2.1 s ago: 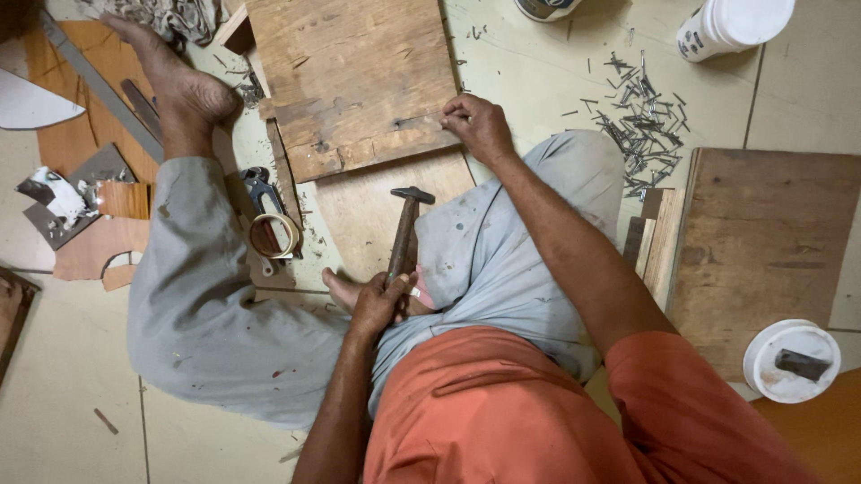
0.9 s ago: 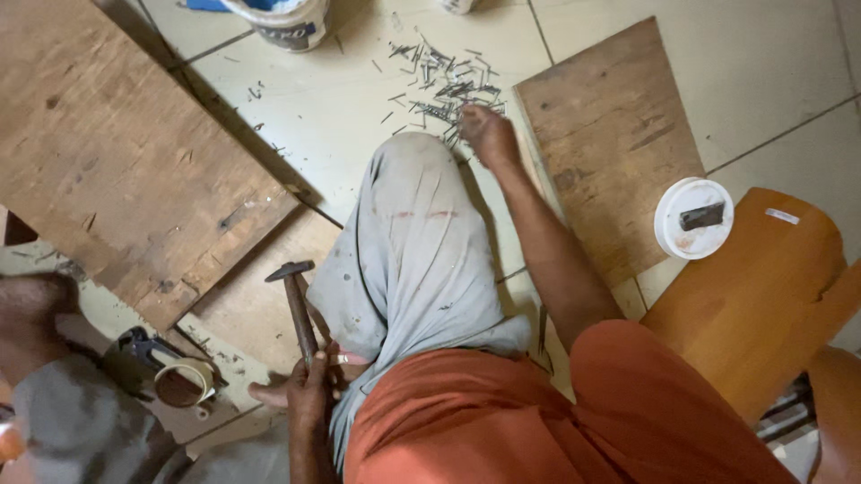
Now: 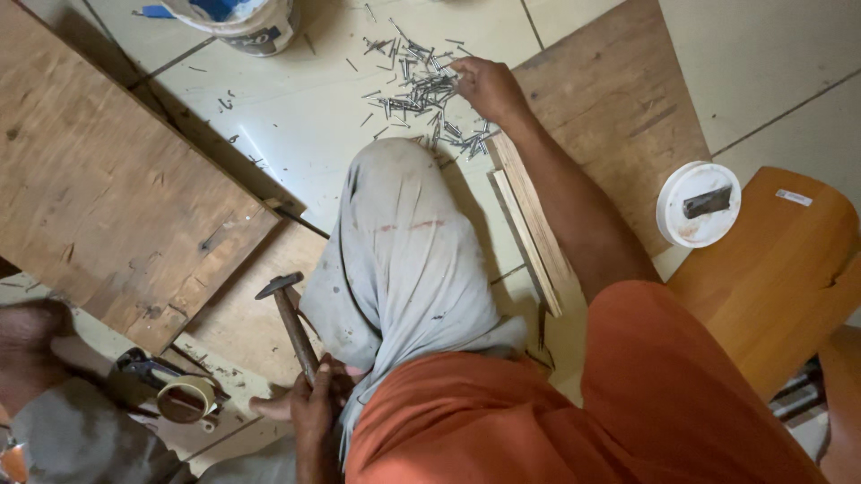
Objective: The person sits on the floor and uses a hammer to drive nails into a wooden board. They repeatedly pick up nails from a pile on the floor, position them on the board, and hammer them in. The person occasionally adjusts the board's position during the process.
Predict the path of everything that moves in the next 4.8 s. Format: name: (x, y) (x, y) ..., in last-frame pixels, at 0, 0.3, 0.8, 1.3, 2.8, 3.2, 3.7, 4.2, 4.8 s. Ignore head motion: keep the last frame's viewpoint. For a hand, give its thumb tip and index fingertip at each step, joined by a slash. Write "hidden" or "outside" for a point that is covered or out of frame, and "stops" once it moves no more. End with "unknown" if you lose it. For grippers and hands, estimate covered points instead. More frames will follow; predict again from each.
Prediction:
hammer with wooden handle: (293, 329) (293, 329) (297, 330) (296, 329) (307, 311) (307, 313) (298, 313) (280, 307) (263, 273)
small metal nail: hidden hidden hidden (492, 110) (248, 202) (245, 202) (247, 205) stops
left hand: (326, 364)/(334, 361) (324, 366)/(334, 374) (331, 364)/(337, 369) (330, 361)/(338, 369) (334, 339)/(341, 341) (333, 341)/(342, 343) (321, 354)/(327, 348) (315, 348)/(293, 339) (296, 322)/(283, 306)
right hand: (453, 86)/(452, 75) (471, 131)/(474, 125) (495, 148)/(493, 130) (489, 119)/(490, 118) (260, 196)/(254, 189) (260, 196)/(255, 189) (260, 200)/(256, 193) (262, 204)/(260, 199) (264, 205)/(259, 200)

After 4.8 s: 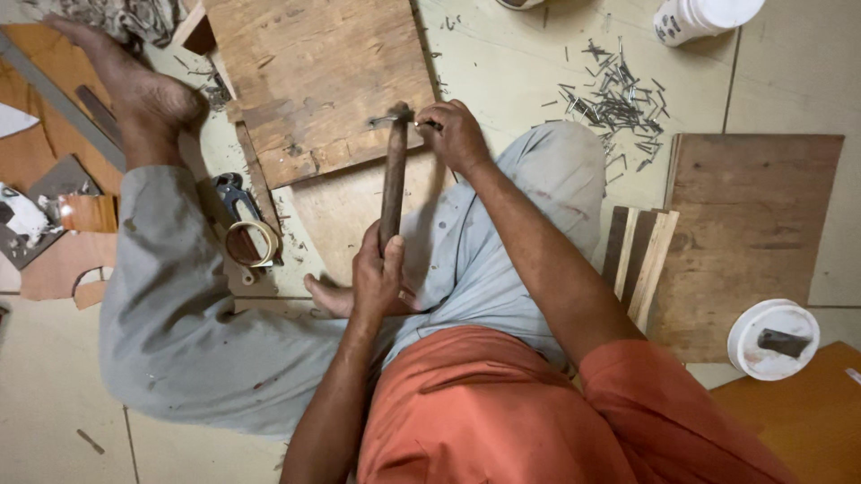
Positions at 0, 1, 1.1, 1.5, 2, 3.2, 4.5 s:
hammer with wooden handle: (394, 181) (371, 196) (370, 196) (379, 183) (291, 214) (376, 174) (374, 179)
plywood board with side frame: (323, 78) (323, 78) (312, 63) (302, 45) (289, 27) (293, 14) (296, 15)
left hand: (398, 238)/(387, 220) (379, 246)/(375, 242) (379, 246)/(378, 246) (379, 239)/(369, 226) (360, 272)/(363, 253) (371, 227)/(365, 234) (368, 232)/(361, 232)
right hand: (421, 129)/(421, 122) (422, 102)/(424, 79) (420, 99)/(423, 77) (412, 97)/(411, 89) (409, 99)/(413, 89) (408, 97)/(421, 86) (413, 95)/(424, 83)

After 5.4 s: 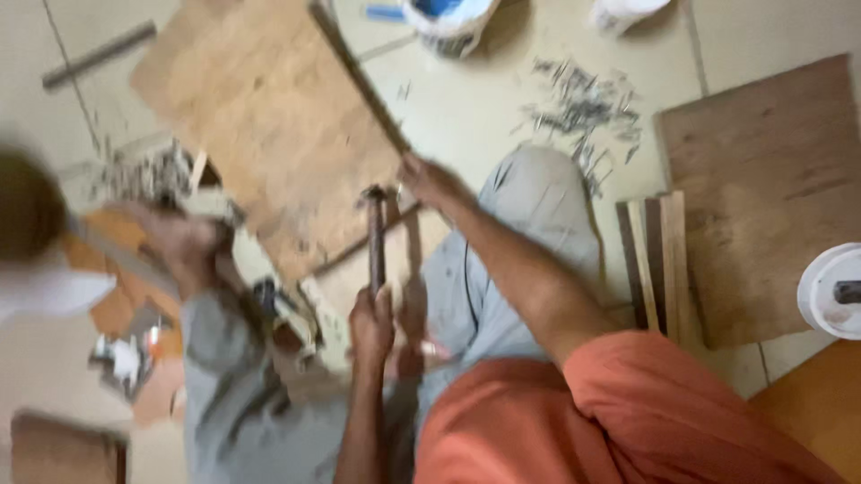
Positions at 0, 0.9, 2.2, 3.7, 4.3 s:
hammer with wooden handle: (375, 245) (386, 247) (410, 307) hidden (262, 391)
plywood board with side frame: (276, 128) (284, 129) (302, 148) stops
left hand: (386, 289)/(380, 290) (387, 289)/(385, 295) (409, 335)/(419, 338) (348, 232)/(344, 222) (364, 239)/(355, 227)
right hand: (395, 167)/(405, 151) (391, 168)/(400, 148) (566, 129)/(573, 115) (344, 222)/(341, 215) (352, 220)/(347, 211)

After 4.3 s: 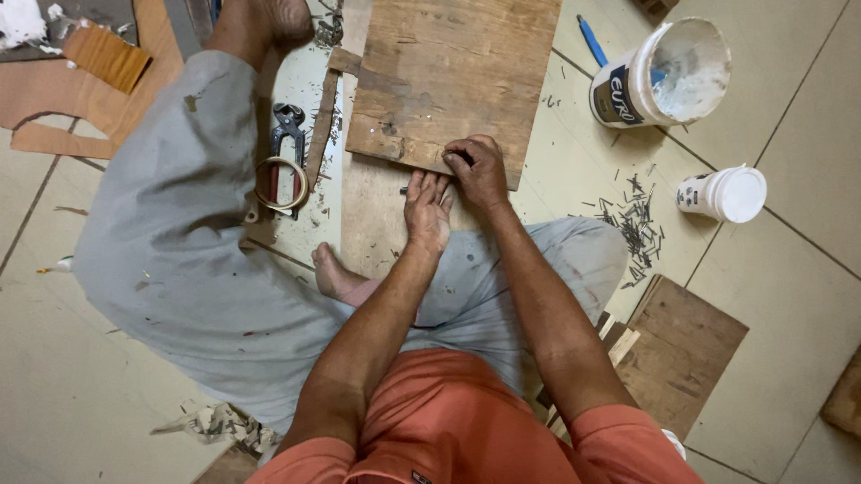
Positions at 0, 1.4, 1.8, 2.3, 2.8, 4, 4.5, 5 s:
left hand: (432, 176)/(420, 158) (451, 182)/(436, 152) (449, 184)/(434, 155) (436, 201)/(426, 164) (440, 200)/(432, 159) (437, 200)/(434, 157) (436, 205)/(429, 162) (419, 273)/(396, 231)

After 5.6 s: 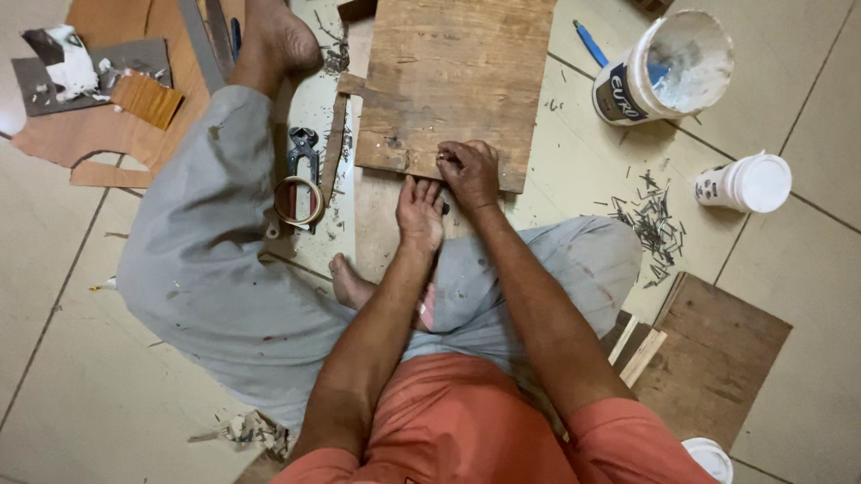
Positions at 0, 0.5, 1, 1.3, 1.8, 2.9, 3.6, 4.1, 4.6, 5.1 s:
hammer with wooden handle: (429, 255) (415, 246) (402, 220) (410, 198) (411, 200) (380, 220) (412, 208) (413, 204) (407, 183) (410, 198)
left hand: (404, 168)/(424, 156) (422, 230)/(412, 205) (409, 278)/(391, 235) (410, 251)/(397, 227) (406, 252)/(394, 229) (381, 265)/(386, 259) (407, 243)/(406, 237) (404, 244)/(397, 231) (400, 241)/(391, 241) (401, 247)/(391, 241)
right hand: (439, 159)/(440, 143) (439, 162)/(440, 146) (439, 166)/(439, 141) (441, 168)/(440, 139) (439, 168)/(440, 139) (449, 179)/(460, 159) (452, 192)/(471, 147) (456, 191)/(470, 149) stops

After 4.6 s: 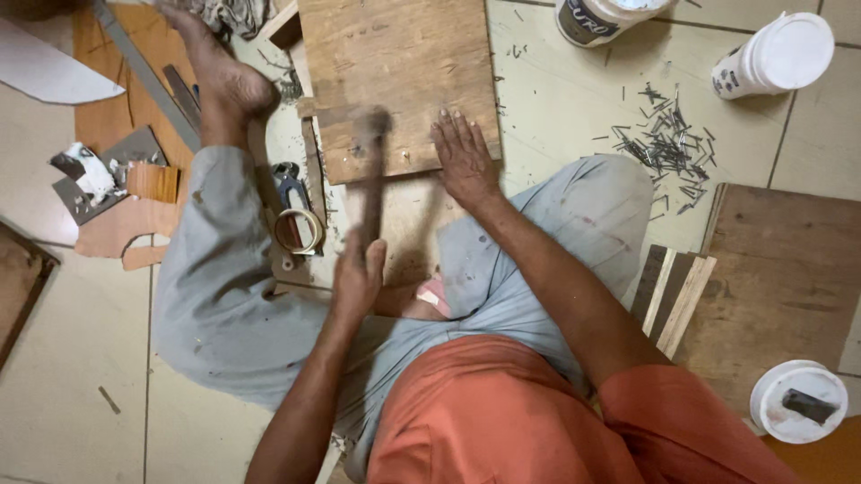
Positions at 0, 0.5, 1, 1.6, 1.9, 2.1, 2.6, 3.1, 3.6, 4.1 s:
hammer with wooden handle: (373, 184) (385, 196) (387, 206) (377, 200) (362, 202) (373, 214) (295, 220) (286, 224) (305, 284) (385, 254)
left hand: (378, 243)/(374, 244) (384, 247)/(376, 244) (384, 246)/(375, 250) (379, 247)/(369, 249) (375, 255)/(369, 250) (377, 265)/(370, 259) (343, 280)/(346, 265) (343, 287)/(344, 262) (369, 273)/(368, 265) (385, 283)/(392, 301)
right hand: (439, 169)/(436, 125) (440, 167)/(435, 123) (441, 166)/(436, 127) (439, 170)/(436, 127) (427, 169)/(426, 163) (433, 151)/(418, 154) (441, 151)/(436, 160) (439, 152)/(431, 159) (436, 150)/(430, 159) (471, 169)/(470, 174)

